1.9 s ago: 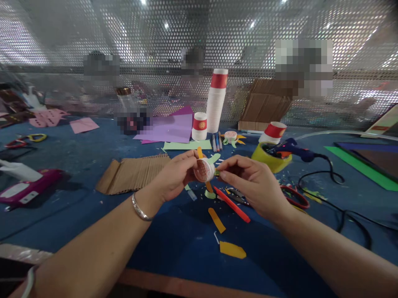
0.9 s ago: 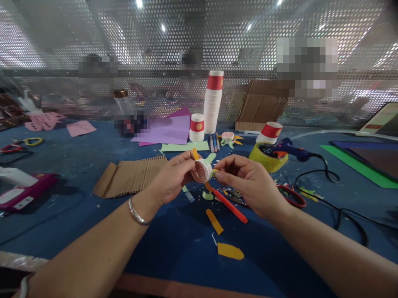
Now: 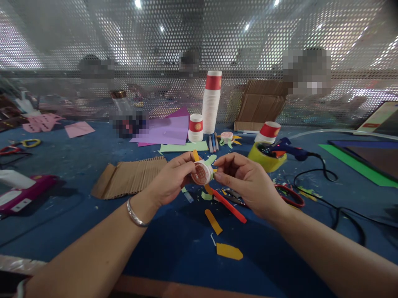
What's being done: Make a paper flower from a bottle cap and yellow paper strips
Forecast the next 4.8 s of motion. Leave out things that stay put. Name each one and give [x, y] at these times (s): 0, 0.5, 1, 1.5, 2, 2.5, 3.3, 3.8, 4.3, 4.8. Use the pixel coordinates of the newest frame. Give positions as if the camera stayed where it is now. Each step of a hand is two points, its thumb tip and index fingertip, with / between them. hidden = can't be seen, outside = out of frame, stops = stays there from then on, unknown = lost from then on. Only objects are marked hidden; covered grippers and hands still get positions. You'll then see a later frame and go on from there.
white cap flower with yellow and green paper petals: [201, 173] [202, 173] [203, 174] [204, 172] [209, 175] [212, 179] [207, 164] [211, 172] [210, 166] [206, 183]
left hand: [201, 170]/[203, 165] [202, 171]/[203, 166] [203, 172]/[203, 166] [203, 173]/[202, 164] [210, 177]/[206, 169] [215, 183]/[210, 174] [210, 170]/[198, 160] [215, 177]/[202, 168] [214, 176]/[200, 164] [212, 188]/[204, 182]
right hand: [214, 175]/[215, 168] [212, 176]/[215, 165] [212, 178]/[214, 165] [213, 178]/[216, 159] [219, 167]/[218, 162] [218, 168]/[219, 173] [219, 166]/[221, 157] [221, 164]/[221, 171] [216, 173]/[219, 168] [210, 187]/[209, 183]

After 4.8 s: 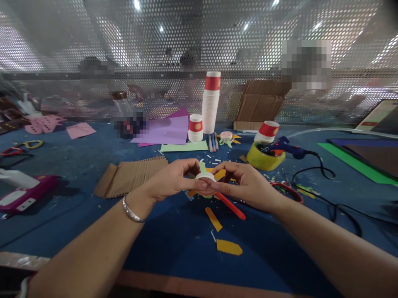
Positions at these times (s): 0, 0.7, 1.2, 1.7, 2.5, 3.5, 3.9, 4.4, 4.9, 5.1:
white cap flower with yellow and green paper petals: [206, 181] [198, 161] [201, 161] [198, 159] [201, 166] [202, 168] [202, 168] [202, 168] [197, 157] [194, 152]
blue hot glue gun: [285, 148] [285, 148] [286, 146] [323, 105] hidden [275, 153] [276, 154] [277, 154] [278, 152] [289, 147]
left hand: [212, 185]/[204, 180] [201, 160]/[198, 156] [205, 166]/[202, 159] [202, 166]/[196, 158] [202, 172]/[196, 162] [205, 174]/[202, 161] [204, 174]/[201, 161] [204, 173]/[200, 159] [203, 163]/[191, 145] [199, 158]/[190, 144]
right hand: [210, 185]/[209, 181] [243, 147]/[242, 148] [279, 146]/[285, 150] [327, 116]/[323, 119] unknown

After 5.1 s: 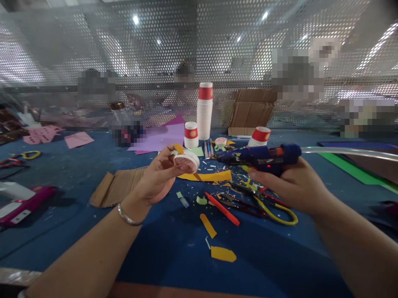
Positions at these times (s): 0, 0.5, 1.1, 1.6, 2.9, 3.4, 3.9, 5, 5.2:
blue hot glue gun: [264, 157] [256, 162] [257, 162] [257, 161] hidden [271, 157] stops
small light green paper strip: [179, 195] [179, 195] [179, 195] [179, 195] [179, 195] [179, 195] [178, 197] [196, 187] [202, 182]
left hand: [190, 166]/[183, 154] [191, 164]/[186, 163] [192, 165]/[187, 165] [191, 167]/[186, 164] [189, 171]/[183, 164] [189, 171]/[183, 161] [183, 166]/[177, 158] [181, 163]/[181, 156] [184, 167]/[185, 157]
right hand: [250, 171]/[259, 183] [243, 175]/[241, 179] [248, 174]/[243, 181] [249, 173]/[247, 181] unknown

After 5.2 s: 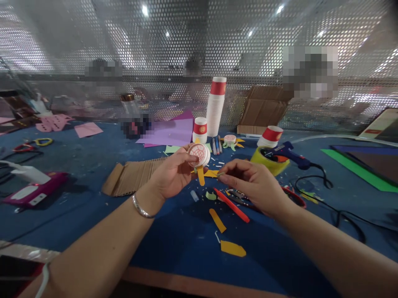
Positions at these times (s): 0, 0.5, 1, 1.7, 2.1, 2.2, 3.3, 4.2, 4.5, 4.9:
white cap flower with yellow and green paper petals: [199, 155] [203, 161] [207, 168] [206, 165] [210, 172] [210, 172] [209, 168] [202, 158] stops
small light green paper strip: [218, 175] [214, 174] [216, 177] [220, 172] hidden hidden [222, 173] [216, 167] [209, 167] [211, 170]
left hand: [200, 159]/[199, 150] [205, 166]/[203, 151] [208, 170]/[205, 150] [206, 168]/[204, 150] [211, 175]/[209, 152] [211, 174]/[209, 151] [210, 169]/[208, 155] [203, 162]/[203, 152] [198, 159]/[200, 152] [200, 161]/[201, 154]
right hand: [219, 176]/[220, 178] [223, 182]/[217, 184] [222, 184]/[216, 188] [222, 170]/[221, 174] [220, 172]/[220, 174] [219, 177]/[220, 174] [220, 178]/[225, 174] [223, 173]/[226, 171] [214, 193]/[210, 194] [213, 193]/[212, 197]

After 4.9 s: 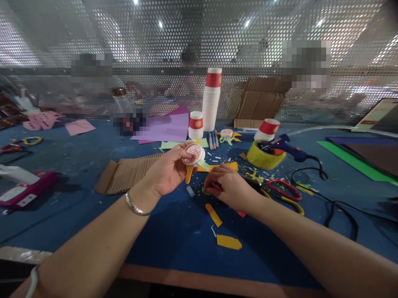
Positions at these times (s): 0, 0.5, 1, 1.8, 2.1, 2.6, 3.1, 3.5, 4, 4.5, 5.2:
white cap flower with yellow and green paper petals: [193, 155] [194, 155] [199, 162] [203, 168] [203, 168] [204, 168] [204, 160] [207, 159] [204, 157] [205, 162] [197, 152]
small light green paper strip: [203, 165] [201, 169] [201, 178] [204, 186] [204, 186] [207, 186] [210, 176] [215, 175] hidden hidden hidden
short light green paper petal: [206, 190] [212, 176] [220, 173] [218, 171] [217, 171] hidden hidden hidden hidden hidden hidden
left hand: [194, 156]/[195, 149] [193, 156]/[194, 146] [198, 162]/[200, 149] [202, 169]/[204, 152] [204, 170]/[205, 153] [206, 168]/[206, 154] [204, 161]/[202, 150] [206, 160]/[201, 150] [208, 159]/[194, 142] [210, 164]/[197, 144] [204, 154]/[189, 143]
right hand: [208, 188]/[208, 192] [214, 177]/[215, 179] [215, 169]/[218, 167] [213, 173]/[217, 170] [213, 171]/[217, 168] [215, 169]/[217, 166] [218, 163]/[221, 158] [212, 169]/[220, 155] [216, 169]/[217, 156] [216, 171]/[213, 155] [214, 168]/[217, 158]

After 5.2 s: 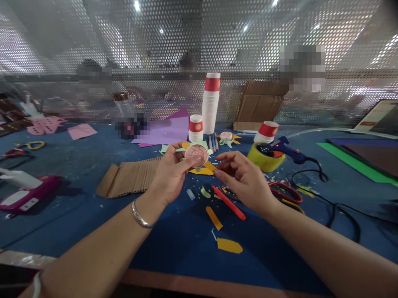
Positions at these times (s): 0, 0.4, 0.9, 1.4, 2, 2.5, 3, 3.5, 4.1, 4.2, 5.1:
white cap flower with yellow and green paper petals: [197, 156] [200, 159] [207, 174] [214, 193] [210, 180] [216, 167] [210, 165] [213, 166] [225, 131] [227, 131] hidden
left hand: [204, 158]/[189, 146] [207, 161]/[192, 148] [212, 180]/[203, 153] [218, 201]/[214, 157] [211, 176]/[199, 147] [204, 161]/[193, 150] [207, 165]/[194, 148] [209, 166]/[193, 148] [195, 153]/[180, 144] [193, 152]/[182, 145] [172, 140]/[167, 135]
right hand: [214, 171]/[217, 161] [214, 171]/[218, 160] [223, 162]/[224, 160] [216, 171]/[220, 177] [222, 164]/[226, 170] [228, 155]/[230, 160] [227, 155]/[229, 160] [210, 174]/[213, 159] [222, 131]/[226, 131] [224, 127]/[229, 129] unknown

